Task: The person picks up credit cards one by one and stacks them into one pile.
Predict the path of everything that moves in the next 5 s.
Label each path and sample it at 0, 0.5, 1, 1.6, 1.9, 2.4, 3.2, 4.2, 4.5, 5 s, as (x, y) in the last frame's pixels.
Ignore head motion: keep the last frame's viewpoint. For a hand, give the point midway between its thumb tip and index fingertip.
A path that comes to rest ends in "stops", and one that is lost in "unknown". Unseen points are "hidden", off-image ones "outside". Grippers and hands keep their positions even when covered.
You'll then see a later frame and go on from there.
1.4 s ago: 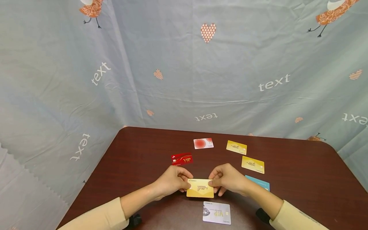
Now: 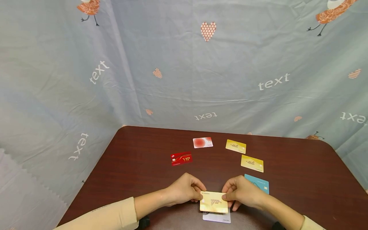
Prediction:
yellow credit card: (214, 202) (216, 207) (216, 210) stops
left hand: (196, 195) (198, 199) (198, 202) (197, 202) (197, 202) (196, 203) (200, 194) (210, 172) (220, 169) (231, 167)
right hand: (213, 196) (215, 200) (216, 203) (218, 204) (218, 204) (218, 204) (219, 200) (239, 186) (246, 183) (256, 178)

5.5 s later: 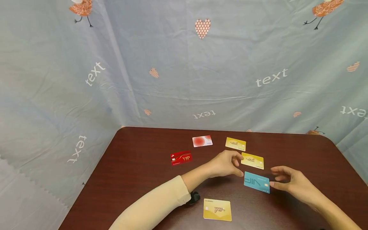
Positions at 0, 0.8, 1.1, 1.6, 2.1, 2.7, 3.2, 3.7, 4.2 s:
left hand: (235, 167) (241, 173) (240, 175) (239, 178) (239, 179) (239, 178) (238, 177) (238, 174) (235, 172)
right hand: (261, 174) (260, 180) (258, 181) (257, 183) (258, 184) (258, 179) (258, 180) (256, 178) (253, 176)

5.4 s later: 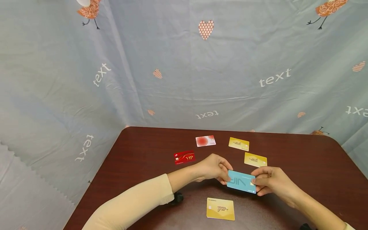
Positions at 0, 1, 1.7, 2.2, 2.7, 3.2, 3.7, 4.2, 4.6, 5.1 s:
blue VIP card: (241, 182) (232, 188) (225, 192) (223, 197) (221, 202) (221, 206) stops
left hand: (224, 176) (214, 181) (208, 186) (205, 191) (204, 196) (204, 199) (203, 202) (202, 202) (202, 202) (203, 198)
right hand: (242, 177) (232, 183) (226, 187) (223, 191) (221, 196) (221, 201) (221, 202) (220, 203) (221, 204) (220, 195)

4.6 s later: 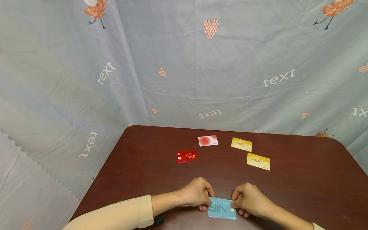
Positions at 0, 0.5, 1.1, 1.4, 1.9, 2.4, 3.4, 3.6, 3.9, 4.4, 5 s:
left hand: (204, 202) (205, 197) (193, 168) (184, 158) (173, 152) (169, 150) (172, 156) stops
right hand: (223, 204) (222, 195) (218, 171) (212, 164) (203, 156) (193, 152) (187, 153) stops

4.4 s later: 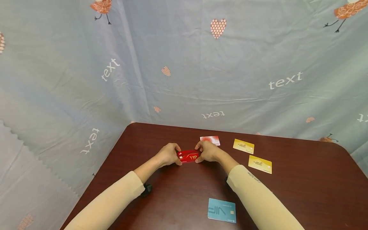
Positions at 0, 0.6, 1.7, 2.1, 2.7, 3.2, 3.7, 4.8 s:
red VIP card: (189, 157) (189, 157) (187, 156) (188, 156) (189, 156) (193, 159) (199, 161) (210, 172)
left hand: (174, 158) (174, 158) (171, 156) (173, 154) (175, 155) (177, 156) (184, 159) (194, 167)
right hand: (188, 156) (188, 156) (188, 153) (188, 152) (190, 153) (193, 154) (200, 156) (210, 168)

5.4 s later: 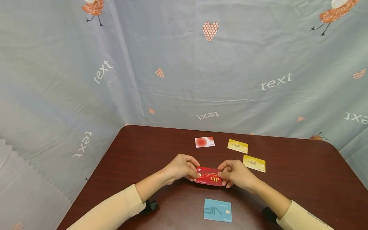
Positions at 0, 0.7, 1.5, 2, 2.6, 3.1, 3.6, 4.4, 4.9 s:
red VIP card: (209, 176) (215, 184) (219, 196) (219, 202) (219, 207) stops
left hand: (193, 171) (198, 179) (201, 190) (201, 196) (201, 201) stops
right hand: (209, 172) (215, 179) (219, 190) (218, 197) (218, 203) stops

